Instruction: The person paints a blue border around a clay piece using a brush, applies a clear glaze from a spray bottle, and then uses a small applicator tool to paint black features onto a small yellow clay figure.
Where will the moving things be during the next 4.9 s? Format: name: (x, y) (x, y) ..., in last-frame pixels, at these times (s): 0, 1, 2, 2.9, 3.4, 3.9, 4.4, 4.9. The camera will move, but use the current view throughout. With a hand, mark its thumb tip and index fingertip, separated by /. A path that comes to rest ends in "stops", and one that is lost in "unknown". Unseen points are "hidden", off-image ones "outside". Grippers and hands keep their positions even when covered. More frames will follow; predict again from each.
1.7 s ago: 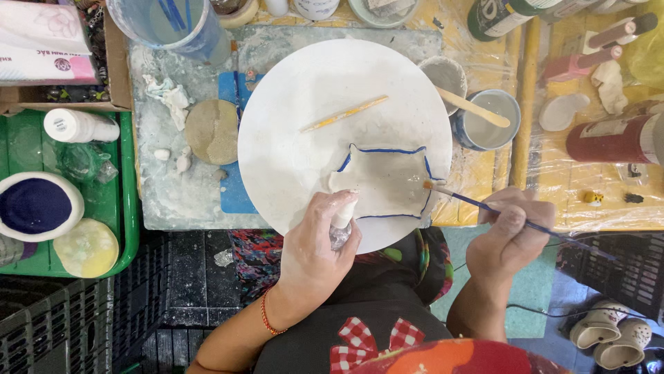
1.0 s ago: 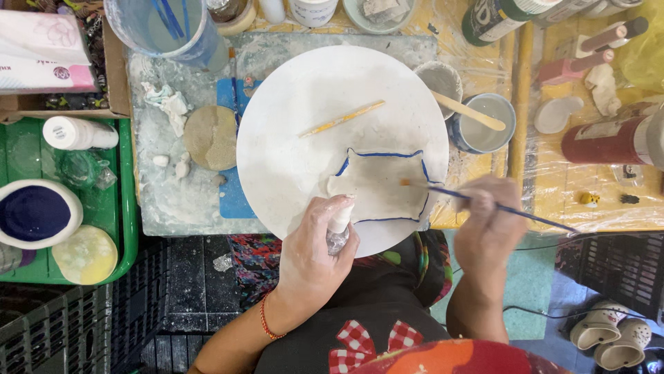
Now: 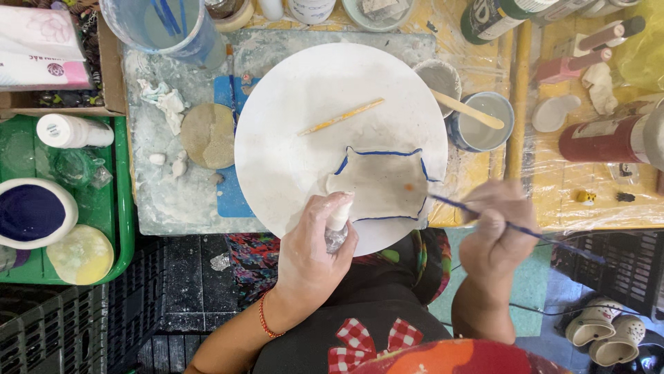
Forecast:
blue-handled paintbrush: (501, 222) (481, 221) (475, 224) (460, 220) (444, 216) (403, 199) (403, 207) (397, 214)
small spray bottle: (337, 225) (328, 234) (317, 229) (304, 226) stops
left hand: (350, 224)/(342, 194) (342, 236)/(335, 205) (332, 227)/(314, 202) (320, 225)/(302, 194) (319, 226)/(302, 195) (321, 225)/(305, 191) stops
right hand: (492, 210)/(479, 204) (487, 220)/(477, 211) (480, 228)/(470, 213) (465, 225)/(456, 209) (449, 217)/(442, 204) (395, 188)/(391, 191) (390, 192)/(390, 194) (385, 204)/(385, 203)

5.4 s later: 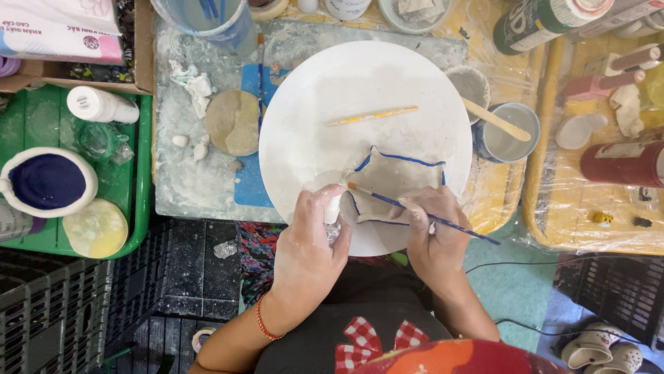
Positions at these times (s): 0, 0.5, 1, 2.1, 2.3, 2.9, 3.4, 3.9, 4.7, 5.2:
blue-handled paintbrush: (422, 213) (454, 232) (485, 235) (505, 232) (499, 230) (477, 231) (517, 250) (520, 251) (496, 237) (509, 241)
small spray bottle: (332, 218) (334, 218) (337, 218) (345, 224) (352, 232) stops
left hand: (344, 221)/(337, 186) (345, 221)/(338, 186) (347, 222)/(342, 187) (355, 226)/(356, 192) (361, 238)/(368, 204) (364, 238)/(368, 208) stops
right hand: (411, 201)/(409, 201) (445, 217)/(436, 218) (479, 222)/(466, 220) (499, 222)/(493, 215) (500, 222)/(495, 216) (474, 226)/(468, 217) (497, 231)/(486, 229) (507, 235)/(496, 231) (487, 221)/(471, 225) (501, 226)/(489, 226)

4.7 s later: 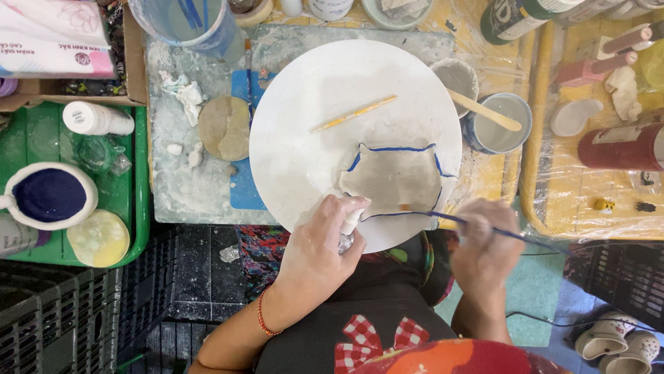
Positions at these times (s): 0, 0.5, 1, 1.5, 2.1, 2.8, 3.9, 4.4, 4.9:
blue-handled paintbrush: (490, 229) (502, 232) (523, 227) (512, 232) (506, 240) (466, 220) (444, 209) (466, 219) (460, 218)
left hand: (358, 232)/(361, 203) (358, 231)/(362, 201) (358, 234)/(364, 204) (358, 236)/(358, 207) (354, 241)/(358, 213) (354, 240)/(356, 209) (352, 240)/(355, 207) (353, 235)/(353, 203) (348, 227)/(338, 199)
right hand: (479, 213)/(465, 218) (492, 217)/(482, 218) (522, 217)/(507, 216) (510, 228)/(503, 217) (509, 240)/(497, 225) (455, 212)/(446, 210) (433, 202)/(427, 201) (456, 214)/(450, 208) (456, 216)/(451, 209)

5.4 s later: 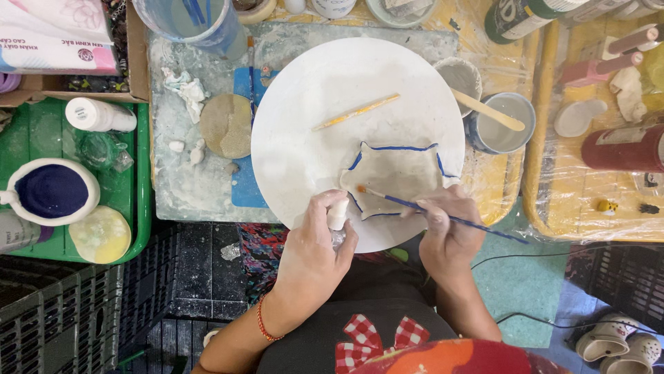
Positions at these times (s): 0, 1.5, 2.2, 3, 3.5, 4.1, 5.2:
blue-handled paintbrush: (441, 214) (433, 239) (481, 243) (512, 218) (517, 224) (522, 224) (528, 228)
small spray bottle: (337, 222) (337, 221) (340, 223) (342, 227) (374, 237) (397, 233) (381, 234)
left hand: (350, 223)/(336, 192) (351, 227)/(332, 187) (353, 227)/(342, 193) (352, 230)/(347, 197) (382, 247)/(387, 212) (405, 242)/(413, 214) (393, 234)/(389, 212)
right hand: (437, 207)/(425, 200) (419, 218)/(418, 222) (479, 235)/(467, 226) (511, 211)/(489, 209) (537, 227)/(518, 215) (532, 222)/(515, 212) (543, 230)/(524, 218)

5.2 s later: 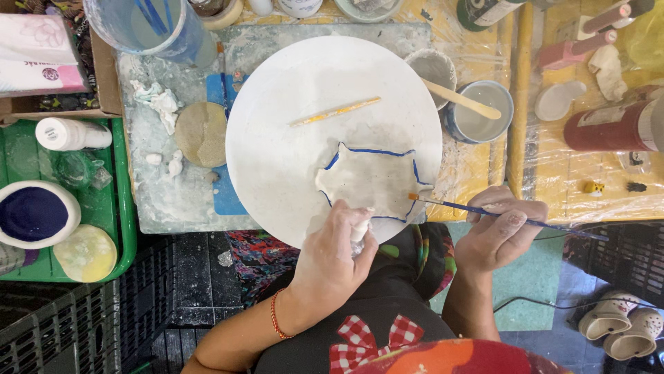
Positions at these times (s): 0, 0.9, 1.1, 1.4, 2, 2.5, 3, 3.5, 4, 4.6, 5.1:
blue-handled paintbrush: (506, 217) (507, 217) (503, 217) (500, 216) (496, 218) (496, 219) (497, 218) (496, 217) (494, 217) (485, 219) (387, 225)
small spray bottle: (359, 234) (324, 243) (326, 244) (321, 246) (320, 251) (309, 238) (273, 235) (279, 246) (282, 252) (281, 247) (285, 245)
blue-rimmed clay dish: (371, 183) (357, 194) stops
left hand: (372, 233)/(364, 211) (336, 236)/(332, 211) (336, 240)/(334, 216) (338, 254)/(343, 229) (334, 244)/(335, 221) (323, 225)/(319, 203) (288, 219)/(272, 201) (298, 232)/(281, 215) (298, 242)/(286, 221) (300, 236)/(283, 218) (301, 237)/(289, 217)
right hand: (519, 218)/(503, 207) (526, 220)/(503, 210) (521, 220)/(499, 211) (516, 219)/(497, 209) (510, 221)/(493, 209) (511, 225)/(494, 211) (514, 223)/(496, 210) (513, 221)/(495, 210) (508, 220)/(493, 207) (499, 221)/(485, 209) (373, 217)/(381, 219)

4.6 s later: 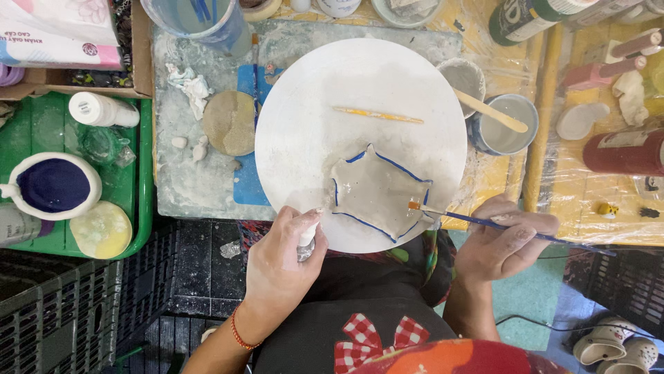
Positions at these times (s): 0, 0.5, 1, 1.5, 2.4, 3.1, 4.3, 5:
blue-handled paintbrush: (510, 229) (412, 227) (409, 228) (439, 228) (416, 214) (475, 256) (487, 244) (474, 213)
small spray bottle: (306, 239) (309, 237) (309, 235) (309, 231) (311, 233) (312, 229) (314, 228) (318, 226)
left hand: (324, 230)/(312, 210) (324, 232)/(316, 210) (322, 231)/(316, 206) (322, 229)/(315, 203) (323, 231)/(319, 205) (325, 229)/(321, 203) (326, 229)/(323, 200) (328, 228)/(326, 200)
right hand: (527, 232)/(510, 219) (397, 218)/(405, 221) (398, 215)/(405, 220) (432, 217)/(433, 215) (407, 192)/(409, 197) (479, 250)/(462, 242) (480, 230)/(465, 228) (463, 204)/(457, 207)

